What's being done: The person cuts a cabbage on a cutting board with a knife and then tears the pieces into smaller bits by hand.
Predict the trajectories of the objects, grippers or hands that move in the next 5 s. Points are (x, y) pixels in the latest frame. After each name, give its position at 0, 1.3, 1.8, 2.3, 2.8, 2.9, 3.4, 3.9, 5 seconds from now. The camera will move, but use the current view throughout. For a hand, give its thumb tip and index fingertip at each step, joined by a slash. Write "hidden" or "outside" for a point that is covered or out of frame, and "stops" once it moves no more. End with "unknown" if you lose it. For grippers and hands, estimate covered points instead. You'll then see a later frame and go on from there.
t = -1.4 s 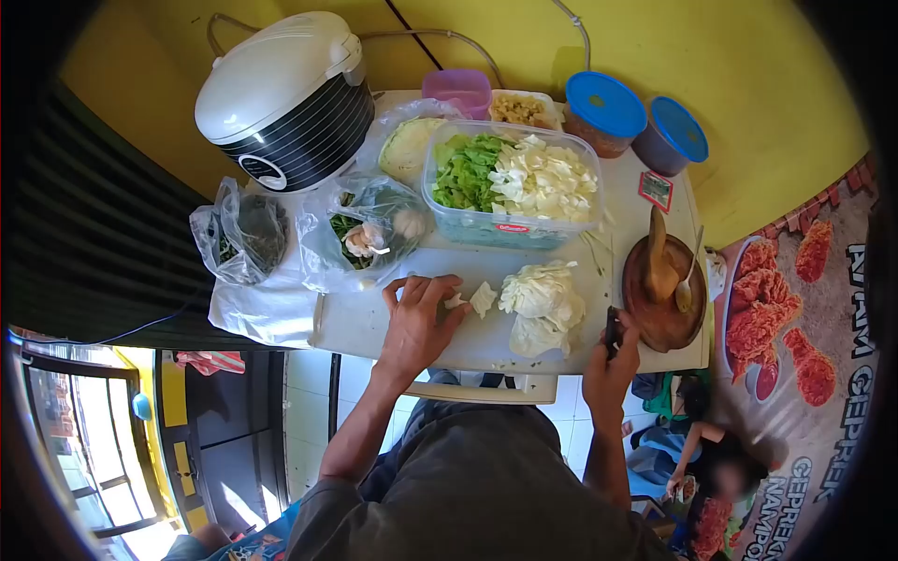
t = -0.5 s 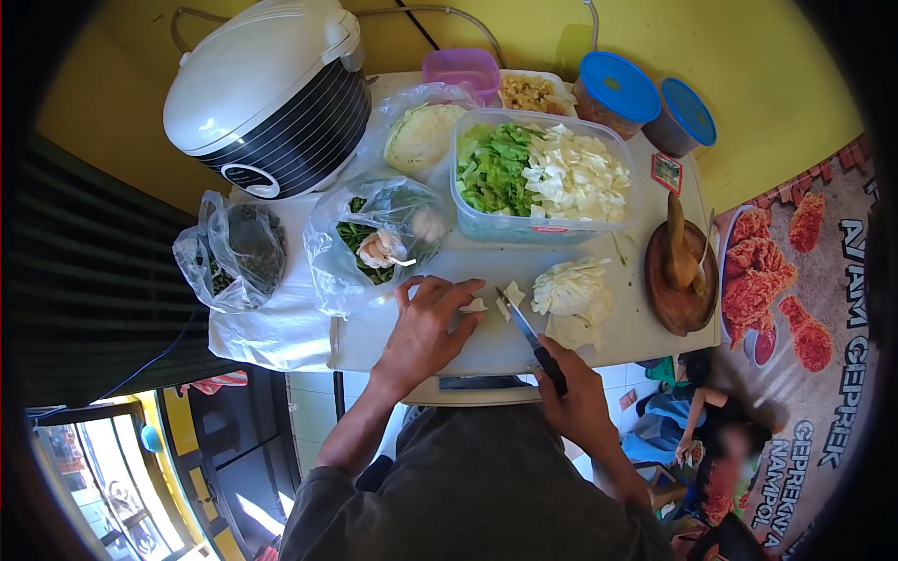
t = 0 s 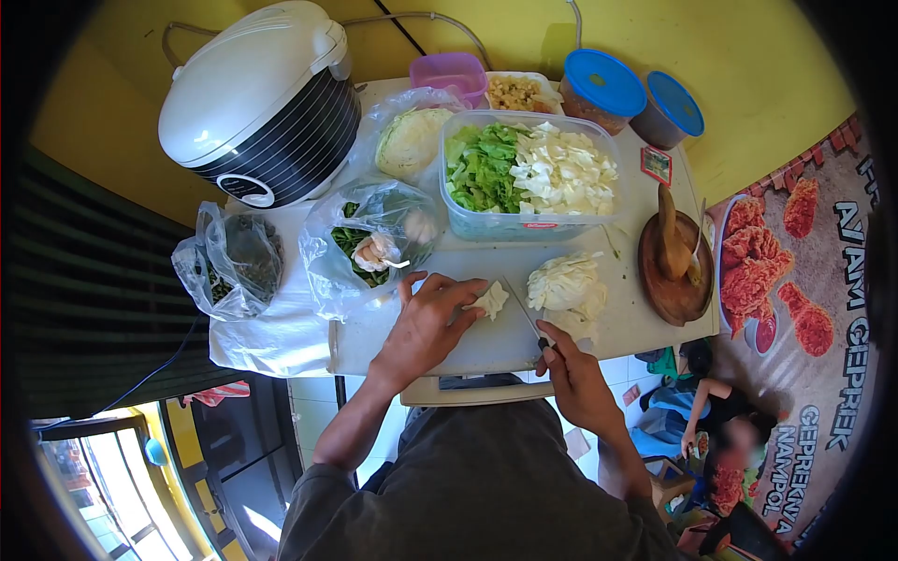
black-handled kitchen knife: (535, 328) (542, 290) (628, 156) (679, 257) (590, 255) (592, 257) (568, 309) (553, 276) (535, 293)
small cabbage bits: (490, 300) (516, 313) (613, 181) hidden hidden hidden hidden hidden hidden
broad pale cabbage leaf: (567, 327) (567, 327) (567, 327) (567, 327) (567, 327) (567, 327) (558, 336) (510, 323) (489, 317)
ruffled cabbage chunk: (567, 283) (567, 283) (567, 283) (567, 283) (568, 262) stops
left hand: (479, 317)/(482, 284) (505, 321)/(499, 314) (487, 323)/(487, 314) (489, 326)/(488, 318) (490, 321)/(491, 312) (491, 322)/(492, 313) (492, 325)/(494, 312) (506, 325)/(508, 308) (478, 302)/(474, 271)
right hand: (544, 357)/(539, 327) (524, 338)/(531, 312) (628, 191)/(627, 170) (617, 263)/(622, 229) (565, 294)/(597, 250) (568, 291)/(603, 251) (564, 342)/(578, 322) (528, 332)/(535, 309) (541, 329)/(538, 293)

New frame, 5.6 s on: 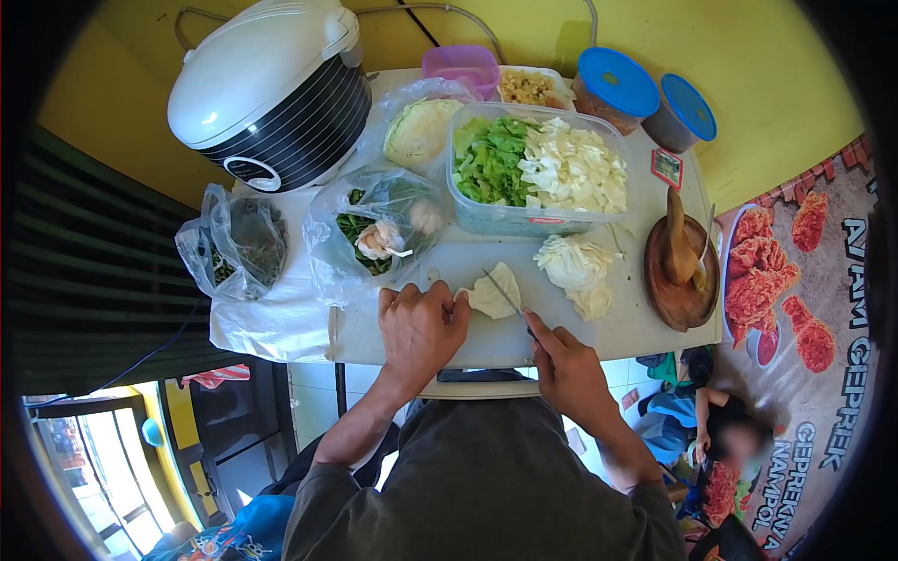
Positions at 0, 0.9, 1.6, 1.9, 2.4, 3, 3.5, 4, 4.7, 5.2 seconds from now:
black-handled kitchen knife: (519, 313) (514, 307) (520, 319) (530, 331) (511, 321) (503, 317) (500, 317) (511, 327) (544, 300) (527, 297)
left hand: (458, 295)/(446, 310) (483, 307)/(483, 289) (484, 308)/(483, 289) (481, 310)/(481, 290) (480, 318)/(468, 287) (477, 308)/(466, 288) (476, 310)/(466, 288) (471, 307)/(464, 286) (495, 273)/(484, 267) (491, 280)/(492, 268)
right hand: (538, 352)/(528, 310) (537, 350)/(519, 310) (543, 367)/(530, 324) (558, 380)/(545, 340) (535, 368)/(522, 327) (521, 365)/(509, 320) (521, 366)/(507, 320) (538, 372)/(520, 331) (559, 355)/(552, 310) (547, 347)/(538, 302)

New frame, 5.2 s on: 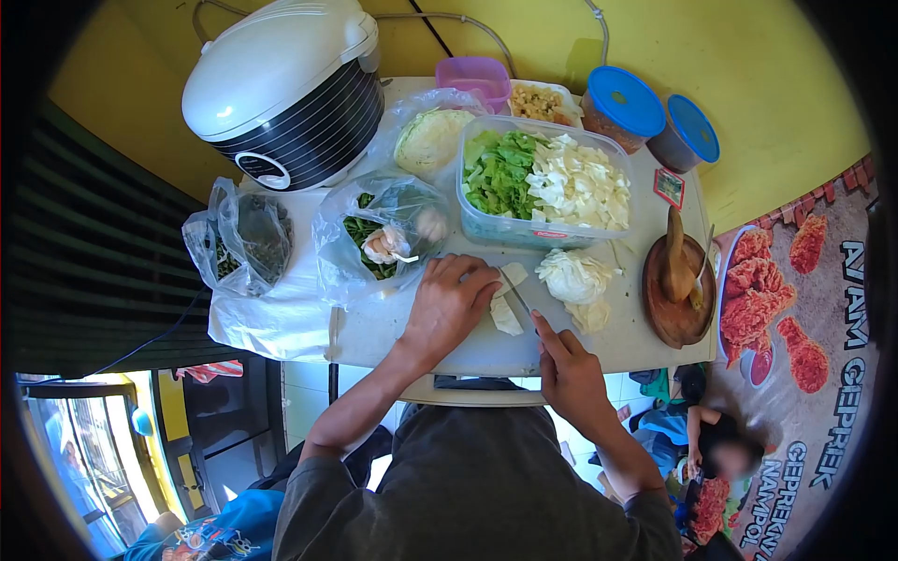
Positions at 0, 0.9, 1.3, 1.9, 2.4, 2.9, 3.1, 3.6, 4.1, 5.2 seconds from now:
black-handled kitchen knife: (528, 309) (537, 317) (545, 314) (523, 334) (518, 329) (552, 326) (551, 308) (545, 316) (553, 311) (552, 306)
broad pale cabbage leaf: (507, 297) (507, 300) (499, 297) (492, 294) (491, 295) (488, 297) (488, 297) (498, 301) (505, 304) (488, 313)
left hand: (493, 290)/(494, 278) (482, 301)/(493, 285) (495, 320)/(490, 304) (489, 326)/(486, 317) (486, 324)/(487, 316) (470, 319)/(469, 295) (457, 308)/(451, 283) (487, 301)/(488, 282) (499, 296)/(500, 282) (481, 322)/(482, 308)
right hand: (544, 358)/(537, 313) (559, 368)/(551, 325) (561, 360)/(554, 319) (542, 383)/(534, 339) (551, 380)/(530, 334) (579, 366)/(562, 326) (573, 350)/(558, 310) (566, 352)/(552, 313) (573, 350)/(562, 311) (571, 343)/(560, 304)

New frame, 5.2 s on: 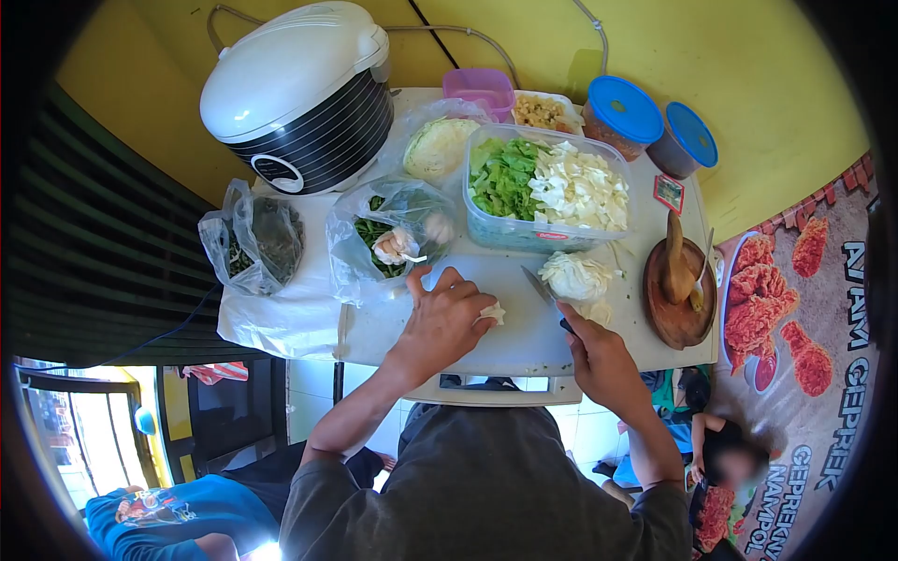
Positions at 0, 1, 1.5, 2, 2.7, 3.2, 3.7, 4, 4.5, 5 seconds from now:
black-handled kitchen knife: (554, 306) (551, 308) (552, 303) (553, 306) (581, 314) (632, 301) (577, 288) (567, 281) (550, 277) (543, 293)
broad pale cabbage leaf: (492, 313) (497, 278) hidden hidden hidden hidden hidden hidden hidden hidden
folded pale cabbage leaf: (593, 311) (593, 311) (593, 311) (593, 311) (595, 315) (595, 318) (550, 322) (533, 326) (511, 311) (496, 277)
left hand: (486, 322)/(487, 308) (507, 289)/(503, 264) (604, 166)/(592, 146) (621, 233)/(589, 167) (475, 292)/(495, 292) (544, 302)/(550, 263) (540, 324)/(547, 314) (520, 316)/(527, 312) (506, 314)/(509, 303) (480, 282)/(478, 270)
right hand: (573, 342)/(562, 304) (566, 340)/(557, 298) (567, 343)/(558, 298) (567, 343)/(561, 298) (590, 337)/(602, 312) (614, 317)/(623, 304) (557, 325)/(566, 316) (534, 335)/(544, 309) (527, 319)/(532, 295) (549, 328)/(544, 296)

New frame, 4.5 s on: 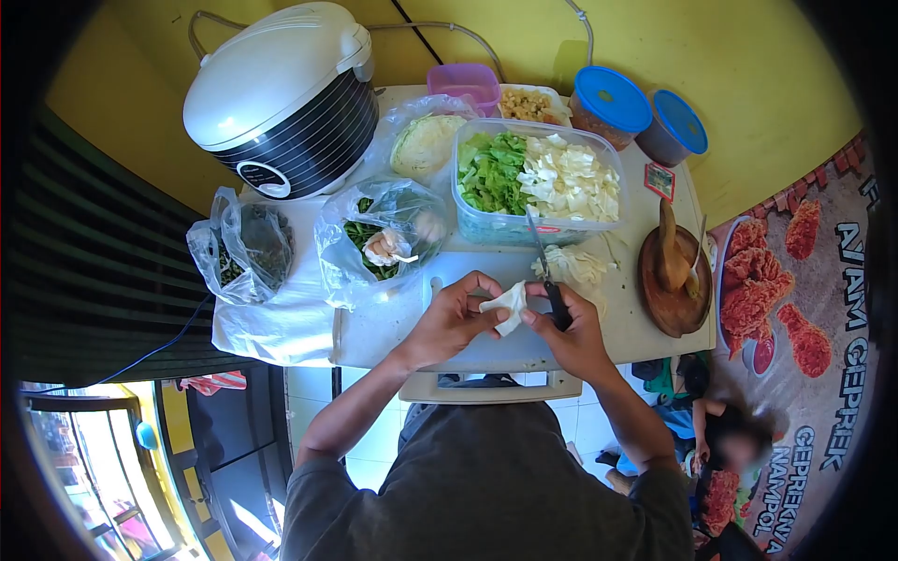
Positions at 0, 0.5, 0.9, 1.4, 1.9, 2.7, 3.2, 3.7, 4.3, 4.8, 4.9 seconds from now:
black-handled kitchen knife: (544, 271) (538, 287) (532, 312) (519, 315) (502, 307) (528, 324) (506, 323) (504, 323) (535, 335) (546, 313) (541, 314)
folded pale cabbage leaf: (507, 307) (489, 274) (488, 295) (485, 293) (482, 292) (489, 292) (494, 290) (495, 290) (509, 293) stops
left hand: (502, 310)/(504, 299) (473, 279)/(470, 267) (457, 320)/(475, 304) (475, 328)/(476, 307) (476, 326)/(474, 304) (451, 322)/(465, 300) (463, 320)/(472, 302) (464, 320)/(474, 302) (494, 283)/(504, 264) (502, 291)/(496, 279) (502, 297)/(501, 285)
right hand: (522, 315)/(527, 290) (545, 322)/(539, 291) (550, 342)/(541, 308) (544, 346)/(525, 312) (530, 352)/(510, 312) (552, 365)/(538, 323) (533, 367)/(517, 324) (529, 369)/(512, 326) (565, 379)/(549, 340) (567, 359)/(555, 318) (564, 357)/(550, 317)

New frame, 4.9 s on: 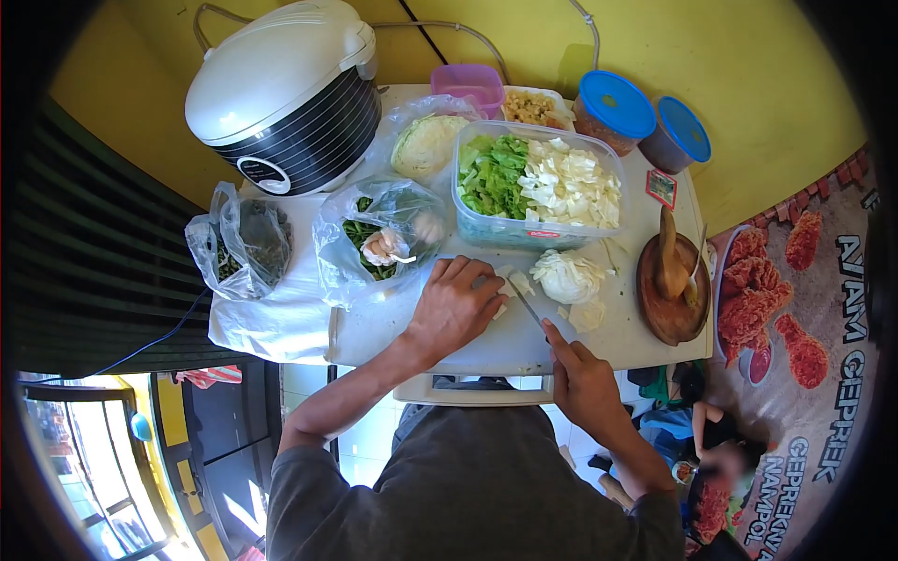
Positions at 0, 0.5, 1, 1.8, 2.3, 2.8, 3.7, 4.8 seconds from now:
black-handled kitchen knife: (537, 318) (533, 313) (555, 313) (539, 305) (543, 315) (544, 314) (578, 324) (629, 277)
folded pale cabbage leaf: (511, 290) (510, 286) (499, 291) (488, 303) (526, 268) (565, 140) hidden hidden
left hand: (499, 301)/(499, 288) (498, 300)/(496, 287) (481, 302)/(488, 273) (484, 318)/(496, 295) (536, 284)/(536, 258) (564, 178)/(560, 171) (499, 276)/(507, 268) (563, 317)/(569, 250)
right hand: (559, 362)/(546, 322) (551, 365)/(543, 317) (573, 360)/(567, 316) (556, 344)/(549, 306) (557, 345)/(549, 305) (558, 344)/(552, 305) (587, 341)/(588, 321) (585, 314)/(597, 281)

